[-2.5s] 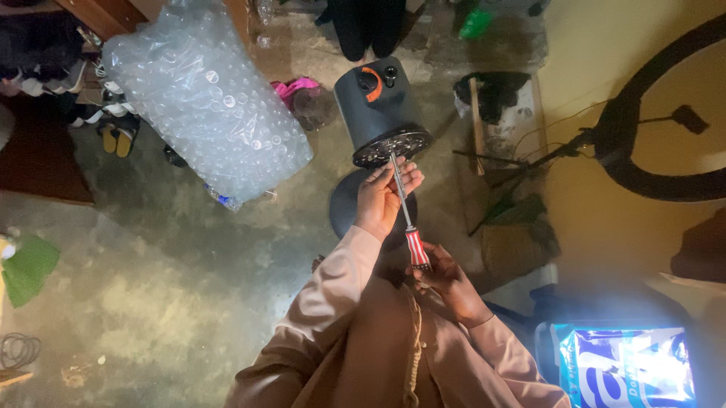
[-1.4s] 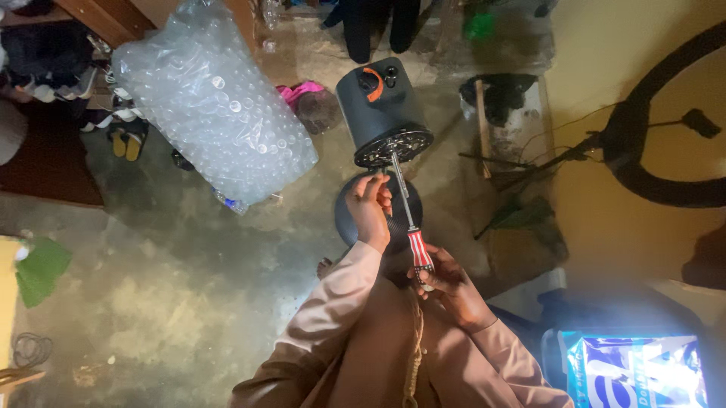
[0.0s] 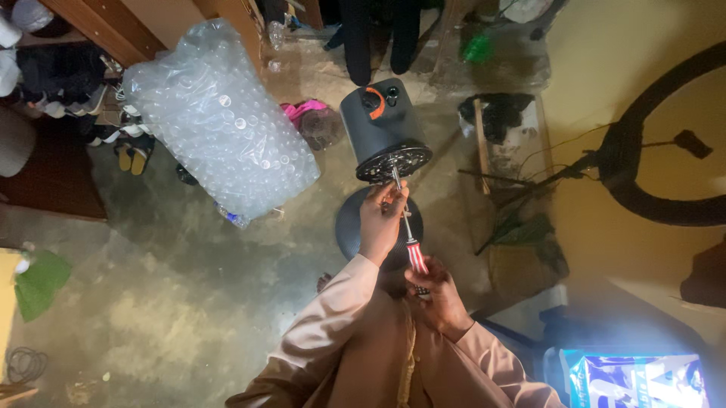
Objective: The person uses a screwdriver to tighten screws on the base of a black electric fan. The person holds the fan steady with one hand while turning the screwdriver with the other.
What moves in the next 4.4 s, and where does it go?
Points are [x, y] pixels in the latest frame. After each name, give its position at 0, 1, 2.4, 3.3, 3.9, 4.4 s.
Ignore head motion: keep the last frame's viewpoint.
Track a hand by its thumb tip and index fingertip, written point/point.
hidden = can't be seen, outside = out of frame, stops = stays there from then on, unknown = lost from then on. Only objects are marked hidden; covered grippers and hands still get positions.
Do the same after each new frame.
left hand: [406, 193]/[405, 183] [404, 190]/[405, 184] [401, 188]/[405, 184] [390, 183]/[395, 177] stops

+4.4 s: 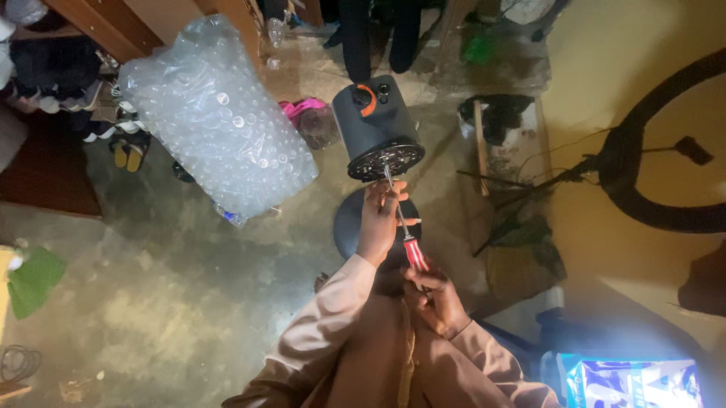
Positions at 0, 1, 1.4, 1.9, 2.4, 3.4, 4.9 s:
screwdriver with stars-and-stripes handle: [412, 246] [411, 248] [412, 250] [411, 249] [416, 256] [420, 261] [415, 258]
left hand: [395, 190]/[400, 183] [398, 193]/[404, 191] [399, 197]/[399, 189] [397, 195]/[398, 188] [405, 205]/[405, 194] [411, 208]/[411, 200] [405, 207]/[406, 197]
right hand: [414, 270]/[413, 267] [426, 248]/[405, 274] [412, 267]/[412, 270] [419, 260]/[412, 268] [419, 270]/[412, 276] [431, 264]/[410, 277] [428, 269]/[415, 271]

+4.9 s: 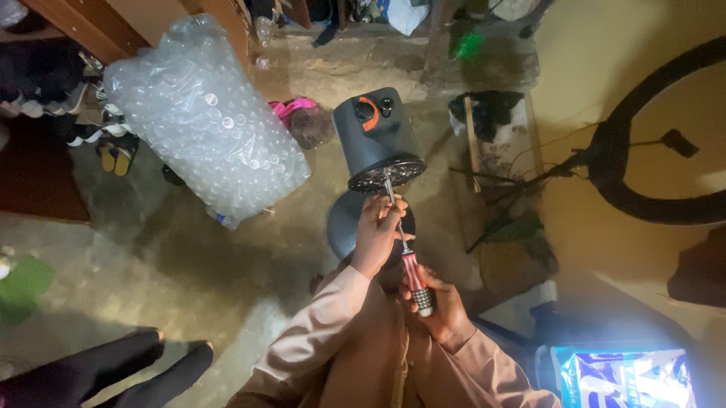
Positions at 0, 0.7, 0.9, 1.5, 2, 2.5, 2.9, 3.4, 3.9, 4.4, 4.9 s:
screwdriver with stars-and-stripes handle: [410, 260] [409, 258] [409, 261] [405, 262] [409, 258] [440, 269] [465, 176] [446, 169] [436, 169] stops
black standing fan with orange dial: [377, 139] [377, 139] [377, 139] [377, 139] [377, 139] [377, 139] [377, 139] [382, 157] [382, 150] [380, 149] [376, 152]
left hand: [397, 209]/[399, 199] [399, 206]/[402, 199] [398, 207]/[402, 201] [399, 208]/[403, 203] [398, 206]/[403, 200] [390, 198]/[391, 193] [389, 207]/[387, 206] [357, 170]/[341, 149] [373, 162]/[349, 146] [374, 168]/[346, 145] [375, 192]/[343, 154]
right hand: [423, 270]/[410, 272] [426, 263]/[401, 266] [419, 265]/[402, 265] [422, 264]/[399, 269] [424, 260]/[399, 264] [431, 279]/[433, 272] [448, 180]/[452, 176] [430, 171]/[431, 174] [431, 168]/[426, 173] [430, 167]/[425, 176] [414, 187]/[418, 169]

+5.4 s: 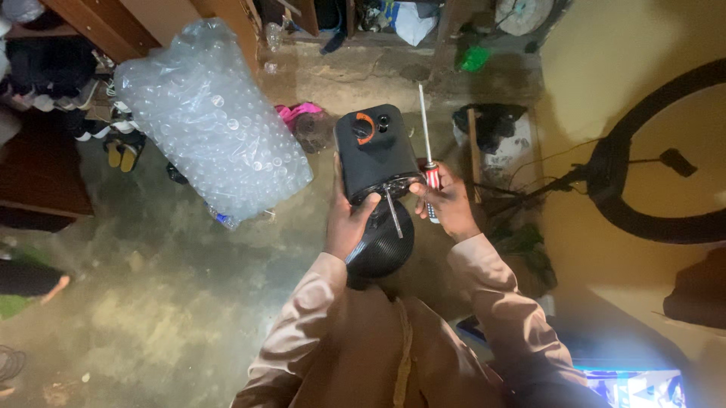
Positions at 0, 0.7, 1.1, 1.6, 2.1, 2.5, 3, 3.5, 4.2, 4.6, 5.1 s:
screwdriver with stars-and-stripes handle: [431, 172] [464, 224] [467, 250] [481, 271] [459, 269] [456, 269] [463, 263] [381, 236] [358, 199] [358, 200] [359, 205]
black standing fan with orange dial: [378, 152] [466, 152] [466, 152] [466, 152] [466, 152] [466, 152] [466, 152] [466, 152] [392, 131] [387, 130] [378, 129]
left hand: [378, 195]/[338, 155] [377, 232]/[371, 213] [474, 248]/[485, 255] [494, 256]/[500, 263] [473, 258]/[475, 268] [472, 260]/[470, 271] [480, 268]/[479, 274] [399, 242]/[403, 248] [363, 180]/[364, 178] [363, 188]/[366, 183] [363, 191]/[363, 183]
right hand: [413, 187]/[418, 175] [451, 238]/[454, 214] [463, 285]/[481, 256] [565, 284]/[563, 275] [676, 351]/[671, 351] [686, 396]/[685, 403] [552, 300]/[556, 297] [442, 261]/[444, 259] [397, 199]/[424, 177] [399, 187]/[410, 179] [402, 186]/[409, 179]

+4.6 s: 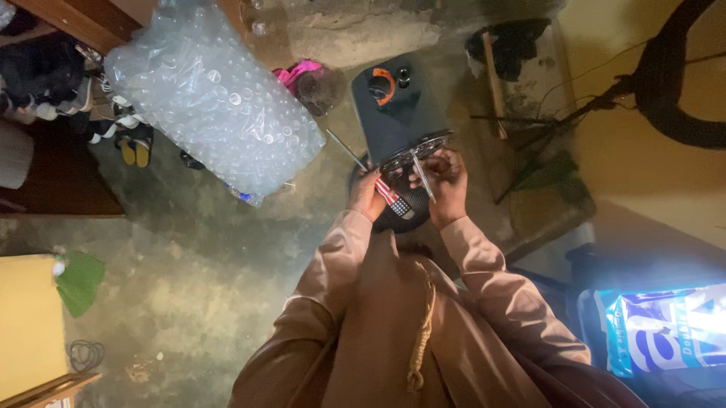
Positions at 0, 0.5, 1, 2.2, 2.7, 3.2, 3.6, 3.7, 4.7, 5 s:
right hand: [421, 165]/[432, 153] [423, 163]/[431, 154] [412, 187]/[414, 182] [401, 182]/[402, 177] [400, 179]/[408, 177] [402, 177]/[408, 173] [407, 171]/[410, 167] [408, 169]/[408, 167] [402, 177]/[403, 175] [402, 180]/[404, 176]

